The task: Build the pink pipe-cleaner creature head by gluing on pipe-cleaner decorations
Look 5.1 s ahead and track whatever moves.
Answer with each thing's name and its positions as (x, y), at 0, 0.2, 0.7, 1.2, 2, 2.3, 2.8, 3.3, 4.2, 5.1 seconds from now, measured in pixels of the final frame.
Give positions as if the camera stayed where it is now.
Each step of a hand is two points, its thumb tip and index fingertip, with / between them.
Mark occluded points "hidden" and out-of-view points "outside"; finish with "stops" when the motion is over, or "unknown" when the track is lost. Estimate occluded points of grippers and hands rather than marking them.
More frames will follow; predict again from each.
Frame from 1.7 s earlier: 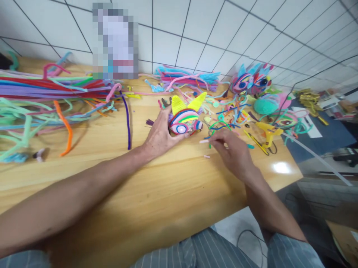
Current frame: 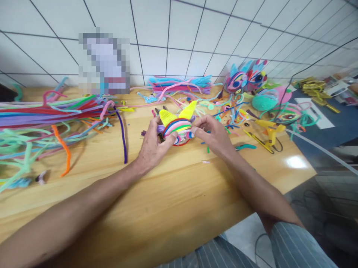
left hand: (176, 133)/(167, 118) (175, 133)/(168, 120) (175, 134)/(168, 122) (174, 133)/(168, 122) (177, 132)/(168, 122) (176, 132)/(168, 123) (175, 133)/(168, 123) (174, 132)/(169, 123) (174, 133)/(168, 123) (166, 126)/(161, 113)
right hand: (191, 129)/(195, 128) (189, 130)/(194, 129) (184, 130)/(193, 128) (183, 130)/(192, 127) (184, 130)/(192, 127) (186, 129)/(192, 127) (183, 130)/(192, 128) (182, 129)/(192, 128) (183, 130)/(192, 128) (210, 116)/(212, 124)

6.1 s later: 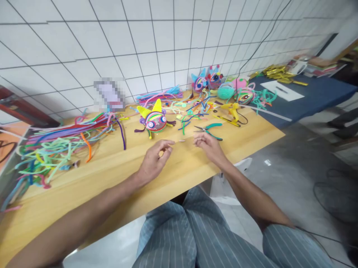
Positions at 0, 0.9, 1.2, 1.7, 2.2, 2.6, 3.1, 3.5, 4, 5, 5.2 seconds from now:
yellow hot glue gun: (232, 109) (231, 107) (219, 94) (184, 118) (181, 120) (179, 121) (180, 121) (179, 120) (181, 120) stops
left hand: (170, 149)/(173, 147) (160, 146)/(158, 153) (161, 142)/(162, 141) (165, 147)/(166, 137) stops
right hand: (197, 142)/(196, 138) (229, 113)/(234, 113) (210, 105)/(211, 104) (177, 124)/(180, 125) (176, 125)/(176, 126) (174, 125)/(175, 127) (175, 126)/(176, 127) (175, 125)/(176, 126) (176, 124)/(178, 125) stops

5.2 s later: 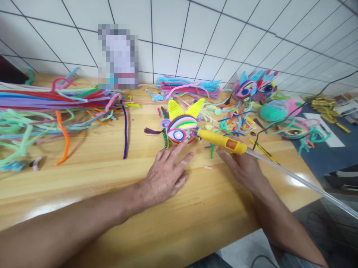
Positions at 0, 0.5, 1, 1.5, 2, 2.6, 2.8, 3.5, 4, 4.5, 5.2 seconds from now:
yellow hot glue gun: (226, 143) outside (281, 142) stops
short red pipe-cleaner piece: hidden hidden hidden hidden hidden hidden hidden (216, 174) (204, 169) (203, 161) (198, 163)
left hand: (184, 170)/(192, 154) (183, 169)/(195, 154) (183, 169)/(195, 156) (183, 170)/(193, 159) (184, 172)/(193, 163) (186, 175)/(193, 171) (187, 176)/(194, 171) (213, 181)/(208, 187) (199, 176)/(200, 178) (198, 169)/(196, 170) (197, 170)/(195, 173)
right hand: (218, 149)/(218, 149) (316, 132)/(312, 130) (272, 142)/(271, 146) (271, 152)/(261, 147) (256, 134)/(252, 135) (243, 136)/(236, 136) (232, 136)/(228, 138) (237, 169)/(231, 165) (279, 156)/(285, 156) (264, 147)/(272, 153) (237, 173)/(243, 152)

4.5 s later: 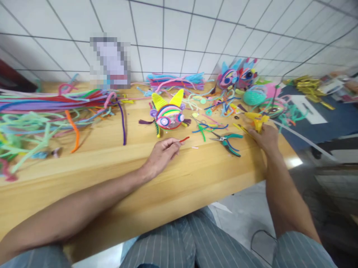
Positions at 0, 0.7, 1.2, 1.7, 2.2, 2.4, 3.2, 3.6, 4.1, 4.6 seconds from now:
short red pipe-cleaner piece: (185, 139) (182, 143) (183, 140) (180, 140) (182, 141) (182, 141) (181, 148) (183, 145) (187, 140) (183, 146)
teal-handled pliers: (225, 140) (224, 141) (217, 146) (189, 143) (190, 145) (191, 147) (215, 143) (210, 142) (218, 138) (218, 138)
left hand: (180, 145)/(180, 148) (181, 147)/(180, 151) (179, 146)/(181, 151) (177, 145)/(179, 151) (177, 145)/(180, 151) (178, 146)/(180, 152) (180, 147)/(181, 148) (181, 146)/(177, 146) (183, 153)/(181, 146) (182, 148)/(183, 151)
right hand: (245, 128)/(252, 133) (220, 151)/(225, 134) (220, 154)/(217, 139) (192, 151)/(187, 138) (191, 151)/(188, 143) (192, 152)/(189, 145) (217, 147)/(213, 138) (201, 148)/(200, 137) (192, 141)/(194, 145) (186, 145)/(184, 147)

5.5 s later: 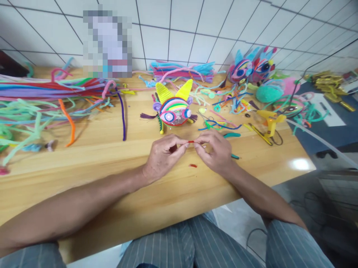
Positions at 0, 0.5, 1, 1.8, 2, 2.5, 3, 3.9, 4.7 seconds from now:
left hand: (187, 145)/(188, 147) (184, 139)/(186, 143) (168, 118)/(156, 105) (173, 112)/(158, 91) (177, 110)/(159, 91) (178, 110)/(160, 91) (178, 110)/(162, 93) stops
right hand: (196, 142)/(196, 144) (192, 137)/(193, 140) (188, 112)/(188, 114) (185, 111)/(184, 114) (185, 111)/(185, 114) (184, 111)/(186, 112) stops

